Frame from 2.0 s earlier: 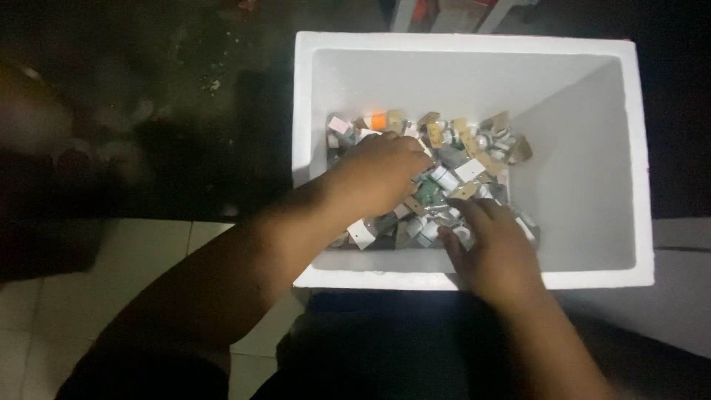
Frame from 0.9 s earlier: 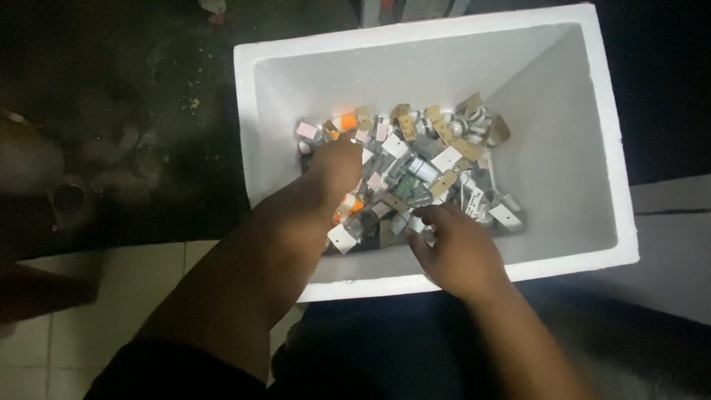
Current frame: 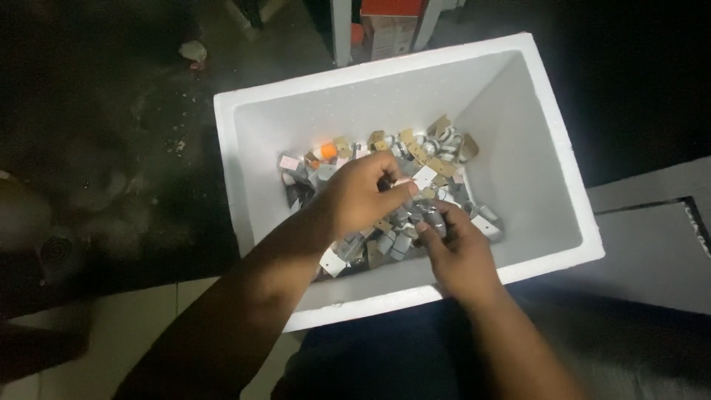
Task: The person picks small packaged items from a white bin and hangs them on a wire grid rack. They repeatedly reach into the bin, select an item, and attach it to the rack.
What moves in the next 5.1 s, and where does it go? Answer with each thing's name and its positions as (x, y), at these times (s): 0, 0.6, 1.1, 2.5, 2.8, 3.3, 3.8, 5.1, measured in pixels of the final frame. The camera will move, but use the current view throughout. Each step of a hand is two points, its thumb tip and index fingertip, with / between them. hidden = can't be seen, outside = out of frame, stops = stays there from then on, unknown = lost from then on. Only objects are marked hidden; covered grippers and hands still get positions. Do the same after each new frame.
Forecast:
clear packet of gray fittings with white header: (420, 207) (432, 190) (419, 182) outside hidden hidden hidden hidden
left hand: (413, 185)/(399, 190) (429, 189)/(426, 185) (414, 164)/(413, 172) outside unknown
right hand: (421, 230)/(424, 206) (426, 236)/(435, 190) (414, 235)/(444, 187) outside outside unknown

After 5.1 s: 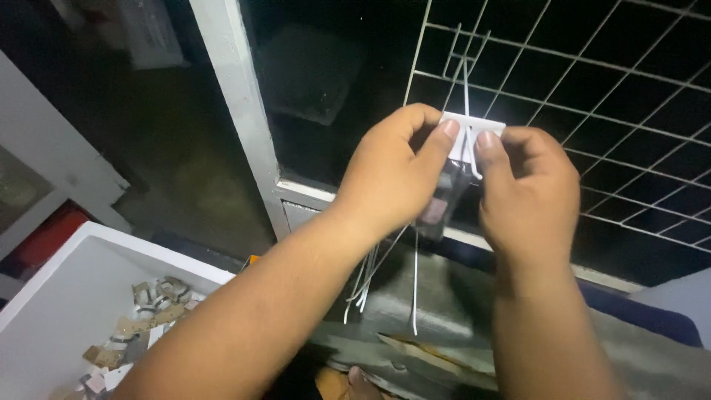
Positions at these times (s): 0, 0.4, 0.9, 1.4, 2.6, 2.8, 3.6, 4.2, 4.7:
clear packet of gray fittings with white header: (451, 176) (445, 121) (447, 107) (446, 93) stops
left hand: (450, 125)/(456, 139) (444, 73)/(448, 83) (442, 68)/(441, 71) (432, 168)/(436, 156) outside outside outside outside outside
right hand: (487, 138)/(481, 146) (477, 83)/(483, 80) (475, 74)/(480, 76) (474, 139)/(485, 135) outside outside outside outside outside/(139, 385)

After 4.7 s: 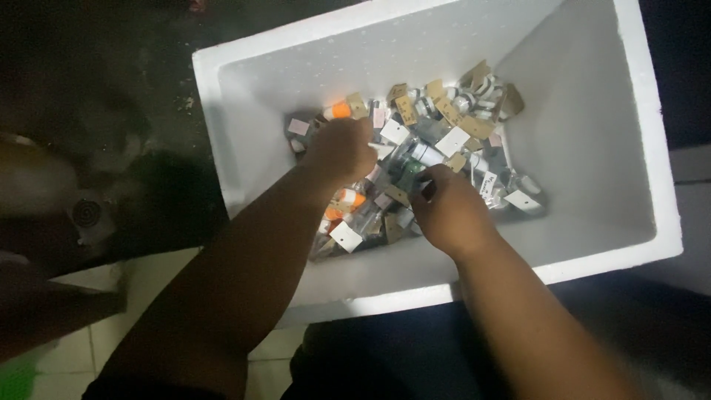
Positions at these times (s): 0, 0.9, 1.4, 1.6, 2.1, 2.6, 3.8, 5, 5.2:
clear packet of gray fittings with white header: (377, 156) (426, 159) (423, 158) (421, 155) (463, 183) (586, 275) hidden hidden hidden
left hand: (364, 145)/(361, 140) (413, 146)/(415, 97) (409, 127)/(399, 129) (401, 119)/(392, 128) (438, 150)/(435, 161) (601, 240)/(586, 230) unknown
right hand: (418, 198)/(422, 181) (425, 182)/(412, 165) (440, 164)/(408, 155) (446, 147)/(406, 144) (475, 183)/(463, 177) (620, 291)/(605, 244) unknown

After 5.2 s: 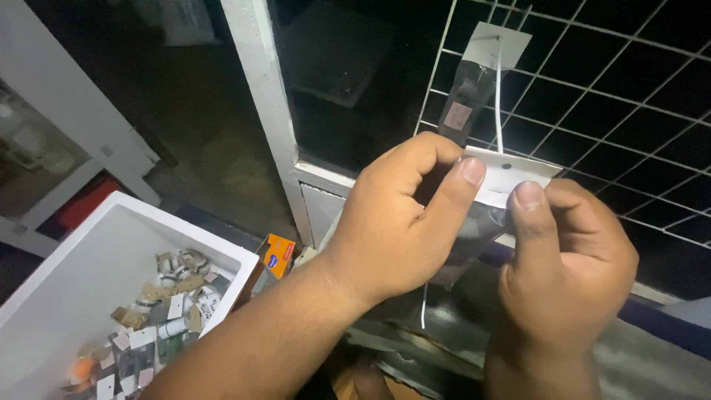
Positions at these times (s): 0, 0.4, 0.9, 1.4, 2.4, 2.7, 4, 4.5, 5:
clear packet of gray fittings with white header: (484, 219) (485, 217) (479, 215) (476, 213) (480, 138) (477, 113) (464, 92) hidden hidden
left hand: (477, 169)/(477, 177) (475, 171)/(480, 173) (468, 166)/(480, 160) (465, 166)/(472, 167) (473, 93)/(475, 110) (474, 65)/(479, 73) (422, 212)/(437, 192) (196, 366)/(211, 341) outside
right hand: (526, 187)/(513, 214) (524, 186)/(508, 208) (510, 193)/(497, 209) (509, 189)/(491, 202) (510, 113)/(496, 121) (511, 80)/(501, 91) (452, 187)/(454, 178) (254, 319)/(256, 308) outside

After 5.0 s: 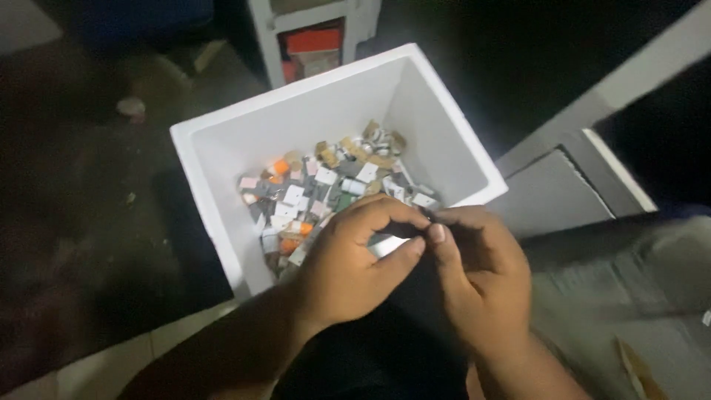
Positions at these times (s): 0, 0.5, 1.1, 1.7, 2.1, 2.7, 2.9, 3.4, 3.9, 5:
clear packet of gray fittings with white header: hidden hidden (314, 252) (314, 251) (332, 193) (335, 177) (340, 181) (373, 196) (506, 246) outside
left hand: (418, 238)/(425, 224) (312, 212)/(314, 205) (319, 232)/(320, 229) (321, 234)/(314, 235) (328, 206)/(329, 184) (320, 168)/(317, 163) (332, 169)/(333, 165) (367, 187)/(372, 183) (498, 227)/(498, 230) outside
right hand: (440, 230)/(436, 219) (323, 199)/(321, 196) (333, 223)/(336, 221) (343, 210)/(343, 203) (342, 207)/(341, 188) (348, 194)/(354, 183) (347, 196)/(356, 181) (390, 186)/(387, 187) (505, 236)/(499, 228) outside

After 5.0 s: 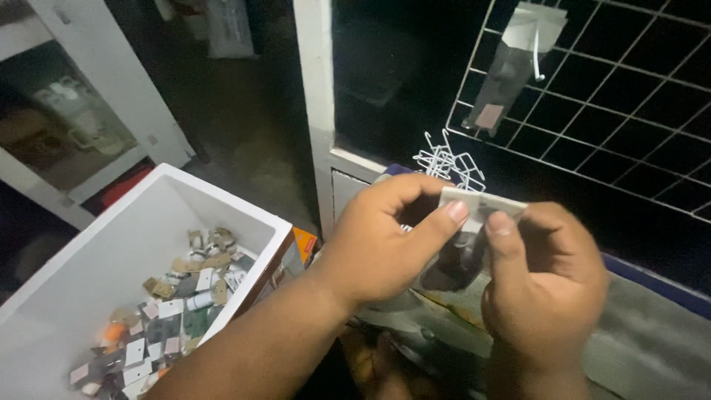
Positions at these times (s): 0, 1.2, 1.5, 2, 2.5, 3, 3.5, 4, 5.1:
clear packet of gray fittings with white header: (464, 242) (518, 132) (508, 109) (523, 78) (520, 74) (496, 79) hidden hidden hidden
left hand: (456, 209)/(464, 203) (519, 84)/(517, 91) (505, 72)/(504, 69) (515, 58)/(514, 52) (503, 78)/(502, 61) (416, 207)/(427, 190) (294, 296)/(304, 273) (188, 369)/(192, 347) (157, 364)/(152, 359)
right hand: (502, 219)/(505, 223) (570, 104)/(563, 119) (553, 73)/(544, 83) (559, 48)/(562, 50) (538, 83)/(562, 67) (430, 187)/(435, 178) (293, 274)/(299, 269) (172, 344)/(174, 340) (179, 342)/(184, 334)

